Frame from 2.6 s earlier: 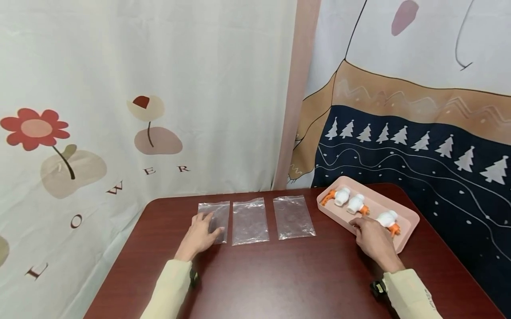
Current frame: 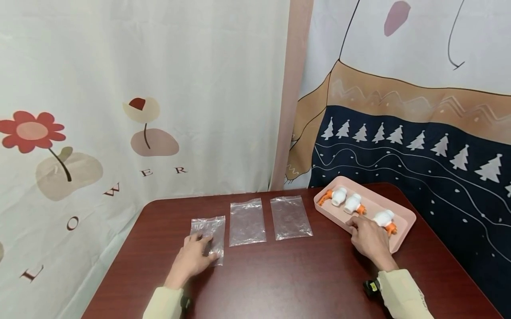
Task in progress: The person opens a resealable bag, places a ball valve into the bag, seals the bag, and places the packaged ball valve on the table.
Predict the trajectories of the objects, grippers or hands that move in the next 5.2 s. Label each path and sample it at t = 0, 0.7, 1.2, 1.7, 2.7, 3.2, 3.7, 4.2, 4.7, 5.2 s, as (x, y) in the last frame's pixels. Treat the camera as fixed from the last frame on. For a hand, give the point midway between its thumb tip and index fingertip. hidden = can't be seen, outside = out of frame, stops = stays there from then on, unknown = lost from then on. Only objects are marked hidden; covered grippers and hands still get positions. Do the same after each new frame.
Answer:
clear resealable plastic bag: (206, 241) (206, 243) (206, 243) (206, 243) (209, 242) (212, 239) (223, 241) (243, 244) (255, 244) (265, 246)
left hand: (206, 246) (191, 225) (188, 226) (188, 228) (183, 223) (187, 217) (198, 217) (219, 217) (233, 218) (245, 219)
right hand: (344, 228) (344, 228) (344, 229) (344, 228) (345, 228) (344, 228) (345, 227) (344, 227) (342, 227) (322, 214)

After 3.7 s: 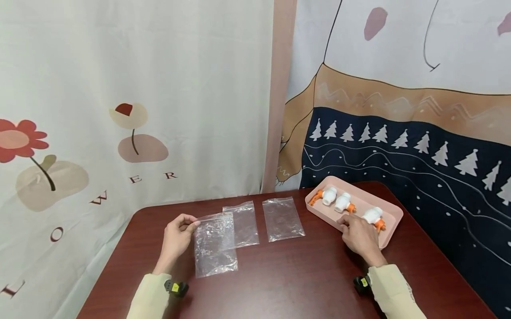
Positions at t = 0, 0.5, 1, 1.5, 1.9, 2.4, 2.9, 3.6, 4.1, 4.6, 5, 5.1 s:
clear resealable plastic bag: (216, 245) (236, 247) (248, 246) (258, 248) (268, 247) (274, 249) (270, 248) (273, 247) stops
left hand: (190, 222) (211, 220) (226, 221) (237, 221) (251, 220) (260, 220) (262, 220) (262, 222) (272, 232) stops
right hand: (336, 225) (335, 226) (333, 225) (313, 214) (291, 216) (275, 223) (275, 229) (277, 229) (272, 234) (271, 232) stops

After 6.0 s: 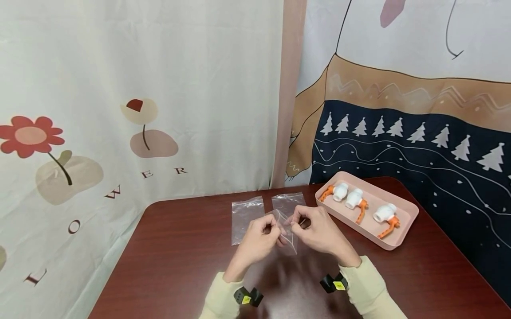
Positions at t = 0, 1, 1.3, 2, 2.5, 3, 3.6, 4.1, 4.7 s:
clear resealable plastic bag: (285, 242) (283, 240) (283, 239) (285, 236) (285, 236) (284, 236) (276, 237) stops
left hand: (272, 233) (256, 238) (261, 232) (267, 227) (264, 227) (272, 220) (266, 217) (262, 218) (262, 218)
right hand: (287, 227) (295, 225) (289, 224) (290, 220) (293, 223) (292, 222) (296, 217) (323, 197) (358, 213)

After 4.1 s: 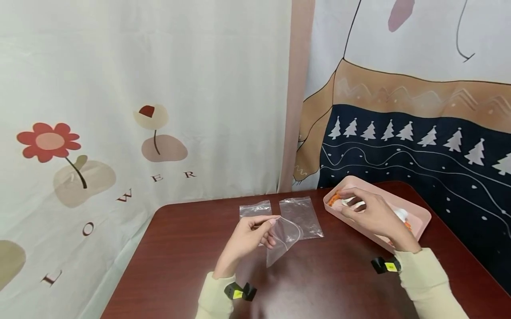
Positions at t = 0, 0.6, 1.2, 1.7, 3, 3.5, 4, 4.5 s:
white ball valve with orange handle: (399, 217) (399, 217) (390, 225) (390, 224) (377, 220) (371, 218) (354, 218) (336, 217)
right hand: (331, 201) (368, 218) (385, 230) (381, 228) (367, 220) (366, 212) (351, 212) (332, 211)

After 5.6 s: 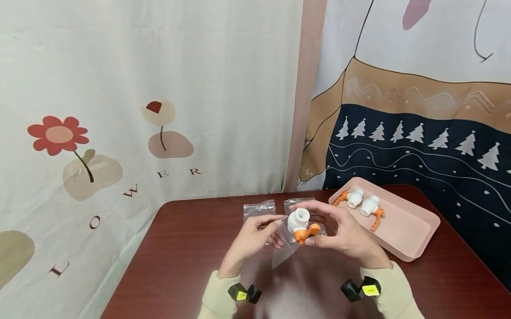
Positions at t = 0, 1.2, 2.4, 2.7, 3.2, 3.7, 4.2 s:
clear resealable plastic bag: (284, 244) (282, 245) (284, 243) (287, 240) (290, 240) (298, 243) (301, 246)
white ball valve with orange handle: (301, 224) (291, 230) (284, 249) (285, 245) (288, 246) (301, 253) (303, 254)
left hand: (278, 222) (279, 222) (274, 220) (272, 216) (274, 214) (280, 231) (275, 238)
right hand: (295, 223) (283, 231) (285, 225) (287, 236) (287, 243) (295, 243) (305, 235)

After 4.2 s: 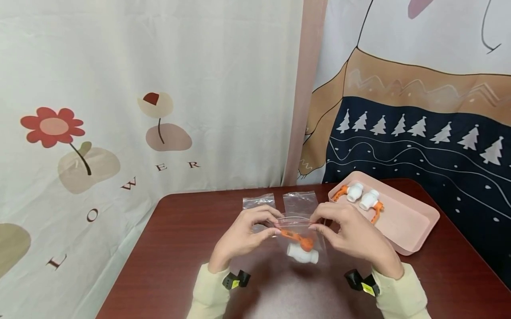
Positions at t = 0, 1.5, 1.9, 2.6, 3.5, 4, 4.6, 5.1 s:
clear resealable plastic bag: (299, 241) (293, 230) (290, 232) (291, 242) (294, 244) (296, 244) (301, 241) (295, 241)
white ball valve with orange handle: (302, 249) (293, 238) (287, 239) (290, 249) (293, 251) (296, 252) (301, 248) (292, 248)
left hand: (274, 232) (270, 210) (273, 215) (286, 223) stops
right hand: (304, 230) (307, 210) (306, 214) (290, 226) (293, 228) (293, 228) (295, 227) (299, 227)

